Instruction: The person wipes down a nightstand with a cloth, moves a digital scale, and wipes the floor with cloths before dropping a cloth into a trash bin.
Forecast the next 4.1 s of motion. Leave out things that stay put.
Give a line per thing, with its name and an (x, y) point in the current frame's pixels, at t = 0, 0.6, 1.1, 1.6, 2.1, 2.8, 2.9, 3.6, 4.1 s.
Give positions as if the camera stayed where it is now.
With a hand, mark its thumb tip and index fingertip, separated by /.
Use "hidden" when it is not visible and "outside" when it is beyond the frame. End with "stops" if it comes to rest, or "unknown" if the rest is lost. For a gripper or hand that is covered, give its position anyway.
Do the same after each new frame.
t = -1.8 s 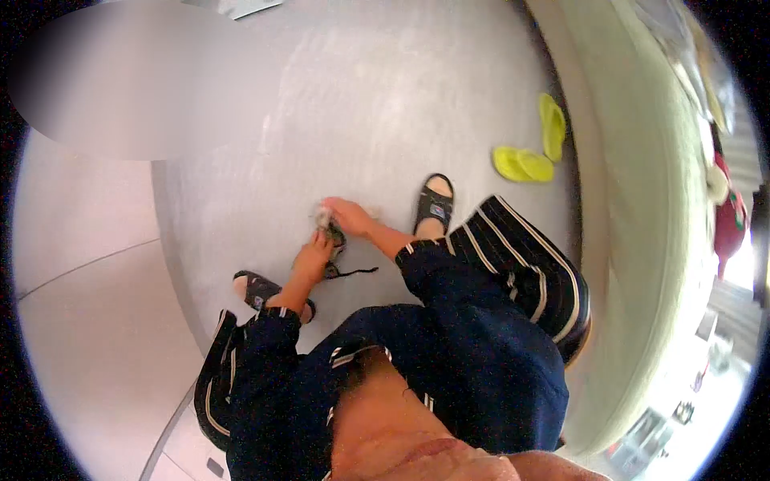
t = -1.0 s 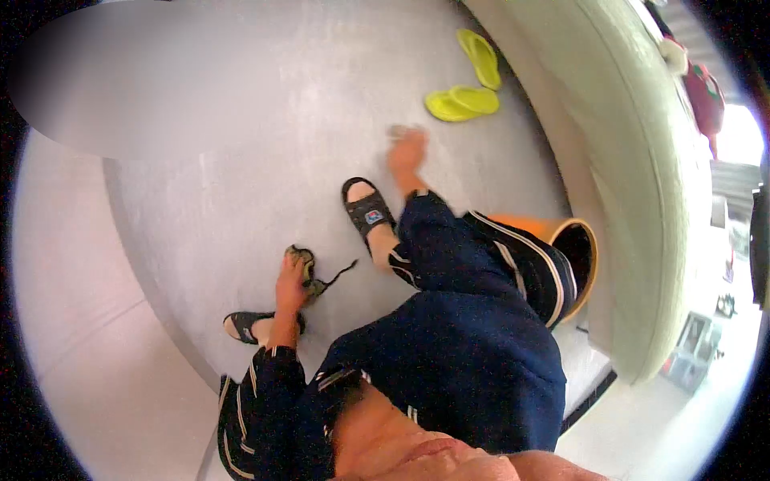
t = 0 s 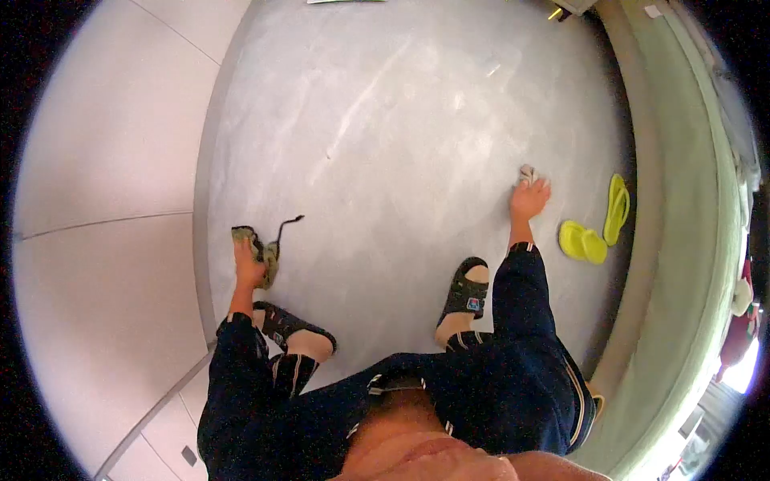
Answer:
olive green cloth with black trim: (260, 255) (254, 244) (262, 224) (262, 203) (233, 125) (256, 233) (282, 240) (365, 372) (315, 415)
light grey wiping cloth: (527, 177) (320, 100) (446, 99) (368, 64) (348, 220) (346, 217) (346, 236) (397, 360) (448, 378)
left hand: (258, 261)/(243, 237) (259, 260)/(242, 226) (263, 237)/(251, 203) (256, 218)/(251, 186) (233, 129)/(235, 110) (258, 246)/(244, 217) (281, 258)/(276, 228) (358, 369)/(363, 350) (306, 421)/(289, 402)
right hand: (522, 178)/(539, 174) (331, 110)/(332, 92) (448, 100)/(448, 90) (381, 65)/(377, 53) (366, 225)/(345, 212) (362, 224)/(347, 208) (361, 242)/(350, 227) (401, 354)/(405, 337) (474, 372)/(470, 368)

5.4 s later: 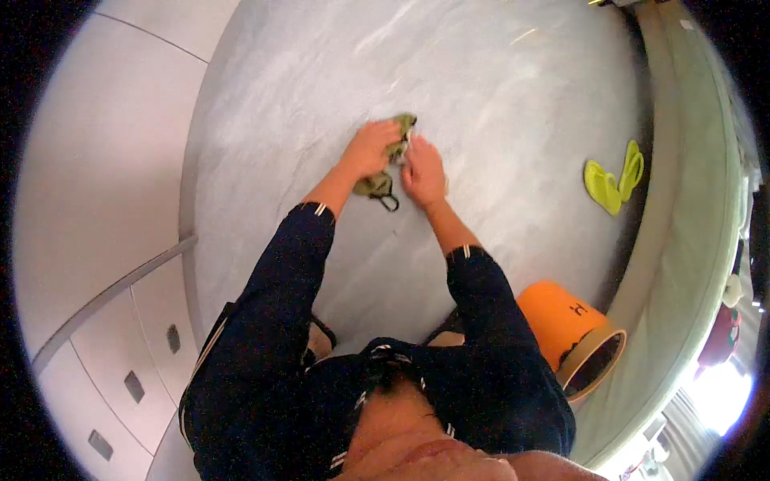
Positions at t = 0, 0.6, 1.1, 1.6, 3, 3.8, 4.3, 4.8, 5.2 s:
olive green cloth with black trim: (385, 159) (296, 225) (246, 167) (405, 32) (385, 81) (394, 61) (347, 119) (362, 51) outside
light grey wiping cloth: (410, 147) (449, 226) (480, 180) (484, 177) (541, 158) (497, 116) (484, 163) (512, 119) (587, 85)
left hand: (385, 155)/(399, 137) (283, 220)/(284, 200) (258, 161)/(221, 152) (407, 37)/(405, 17) (384, 84)/(383, 65) (392, 64)/(395, 50) (339, 106)/(343, 92) (357, 43)/(354, 29) (386, 1)/outside
right hand: (410, 166)/(407, 145) (461, 224)/(455, 209) (471, 193)/(488, 177) (472, 193)/(489, 176) (537, 163)/(555, 160) (496, 129)/(504, 112) (490, 145)/(495, 135) (513, 123)/(519, 115) (589, 81)/(598, 87)

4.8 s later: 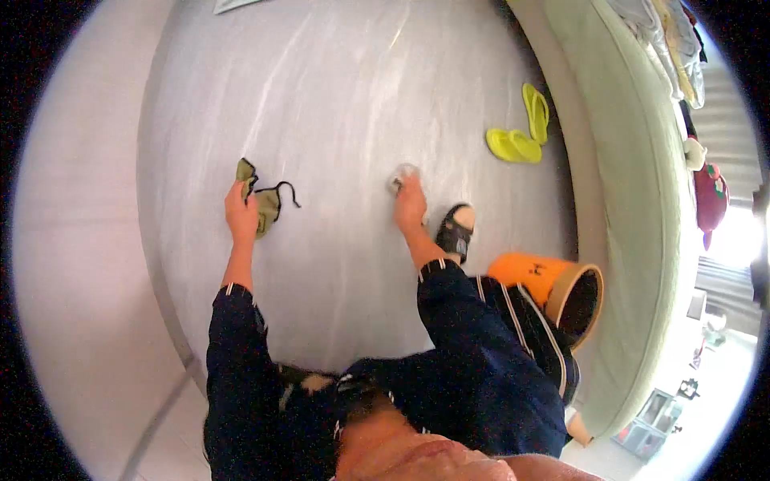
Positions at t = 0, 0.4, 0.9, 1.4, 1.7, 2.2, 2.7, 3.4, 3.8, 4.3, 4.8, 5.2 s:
olive green cloth with black trim: (257, 198) (253, 131) (249, 130) (248, 130) (249, 129) (246, 128) (248, 129) (245, 130) (244, 129) (243, 134) (246, 130) (241, 117)
light grey wiping cloth: (403, 179) (458, 93) (445, 25) (355, 34) (321, 108) (354, 78) (366, 40) (288, 134) (361, 40) (351, 31) (297, 33) (367, 69)
left hand: (250, 194)/(241, 182) (252, 135)/(246, 123) (250, 135)/(244, 123) (251, 136)/(245, 122) (251, 136)/(245, 123) (247, 136)/(242, 123) (249, 139)/(244, 124) (245, 139)/(242, 125) (244, 138)/(241, 123) (243, 144)/(241, 129) (245, 140)/(243, 126) (240, 126)/(238, 112)
right hand: (406, 183)/(408, 172) (458, 90)/(469, 88) (444, 18)/(459, 23) (360, 40)/(355, 30) (330, 115)/(318, 101) (362, 76)/(361, 72) (365, 27)/(378, 25) (299, 129)/(281, 118) (359, 29)/(361, 21) (351, 30)/(350, 26) (293, 38)/(291, 31) (372, 69)/(361, 61)

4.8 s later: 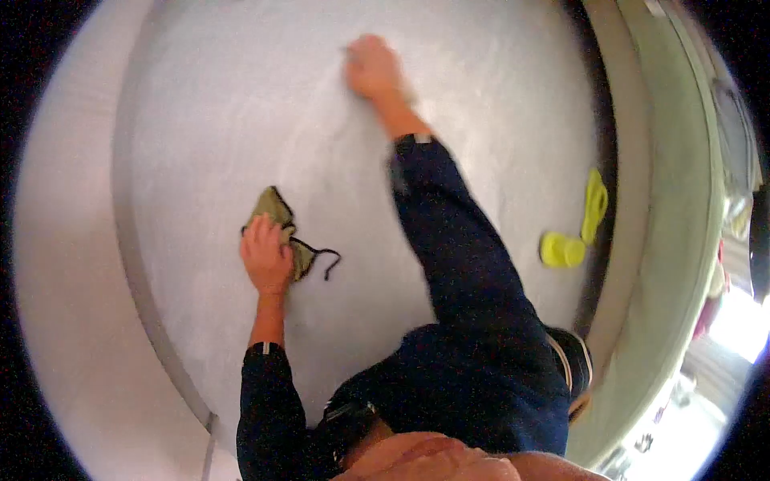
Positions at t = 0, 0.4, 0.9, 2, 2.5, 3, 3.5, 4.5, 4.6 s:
olive green cloth with black trim: (279, 230) (271, 218) (264, 219) (328, 203) (274, 218) (60, 264) (60, 302) (175, 236) (169, 234)
light grey wiping cloth: (353, 63) (453, 170) (411, 196) (354, 184) (305, 212) (558, 129) (451, 235) (428, 251) (428, 251)
left hand: (279, 245)/(274, 225) (271, 231)/(266, 211) (264, 230)/(260, 210) (320, 193)/(329, 178) (268, 228)/(275, 211) (60, 256)/(58, 220) (43, 286)/(37, 248) (171, 239)/(167, 221) (160, 236)/(159, 219)
right hand: (346, 70)/(344, 55) (461, 171)/(451, 158) (419, 210)/(410, 195) (359, 188)/(346, 180) (305, 225)/(289, 214) (586, 114)/(566, 56) (481, 232)/(476, 204) (332, 388)/(320, 375) (331, 336)/(324, 322)

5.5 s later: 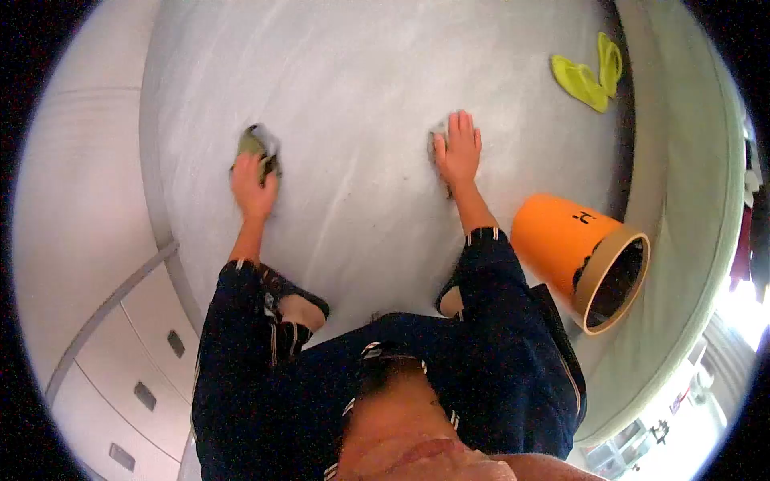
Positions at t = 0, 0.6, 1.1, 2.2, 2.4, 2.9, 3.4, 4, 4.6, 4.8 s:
olive green cloth with black trim: (257, 150) (344, 227) (200, 227) (317, 319) (304, 341) (287, 305) (244, 243) (245, 235) (277, 251) (324, 282)
light grey wiping cloth: (442, 144) (371, 244) (412, 147) (393, 311) (426, 311) (460, 278) (471, 208) (302, 53) (364, 234) (408, 243)
left hand: (268, 174)/(257, 156) (338, 244)/(339, 226) (196, 227)/(181, 222) (316, 318)/(302, 298) (301, 337)/(279, 317) (283, 315)/(267, 302) (249, 254)/(232, 243) (252, 252)/(235, 239) (285, 270)/(275, 256) (323, 302)/(321, 289)
right hand: (439, 138)/(454, 117) (367, 232)/(361, 214) (411, 122)/(420, 102) (408, 271)/(402, 257) (456, 270)/(454, 251) (475, 249)/(490, 232) (465, 205)/(483, 185) (306, 50)/(318, 27) (371, 248)/(361, 239) (414, 239)/(410, 224)

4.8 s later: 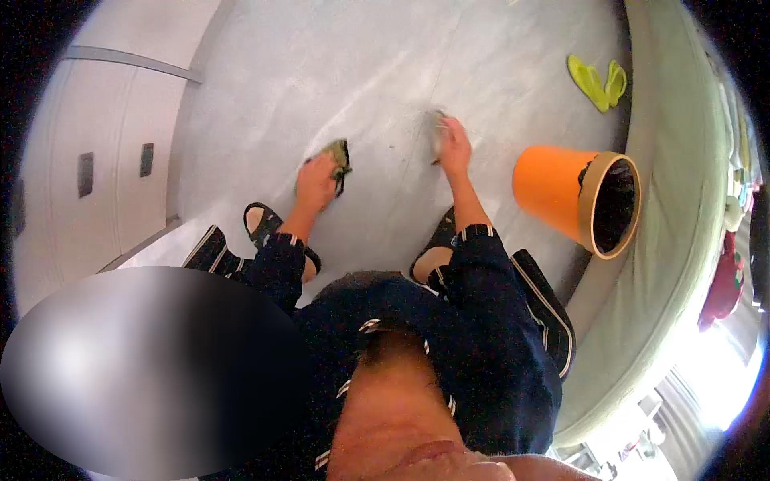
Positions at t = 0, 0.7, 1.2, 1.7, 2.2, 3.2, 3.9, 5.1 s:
olive green cloth with black trim: (333, 165) (321, 232) (299, 226) stops
light grey wiping cloth: (438, 133) (422, 168) (367, 238) (367, 238) (367, 238) (367, 238) (367, 238) (399, 152)
clear plastic cup: hidden hidden hidden (246, 365) (236, 343) (487, 90) (571, 191) (571, 191)
left hand: (330, 177)/(334, 161) (319, 204)/(325, 188) (348, 157)/(360, 130) (186, 326)/(174, 314) (236, 355)/(232, 353) (482, 291)/(517, 134) (150, 155)/(165, 112) (176, 193)/(183, 156)
right hand: (444, 133)/(443, 122) (423, 142)/(423, 134) (417, 160)/(421, 154) (512, 126)/(512, 123) (434, 175)/(430, 164) (511, 347)/(692, 346) (613, 213)/(624, 213) (414, 150)/(419, 136)

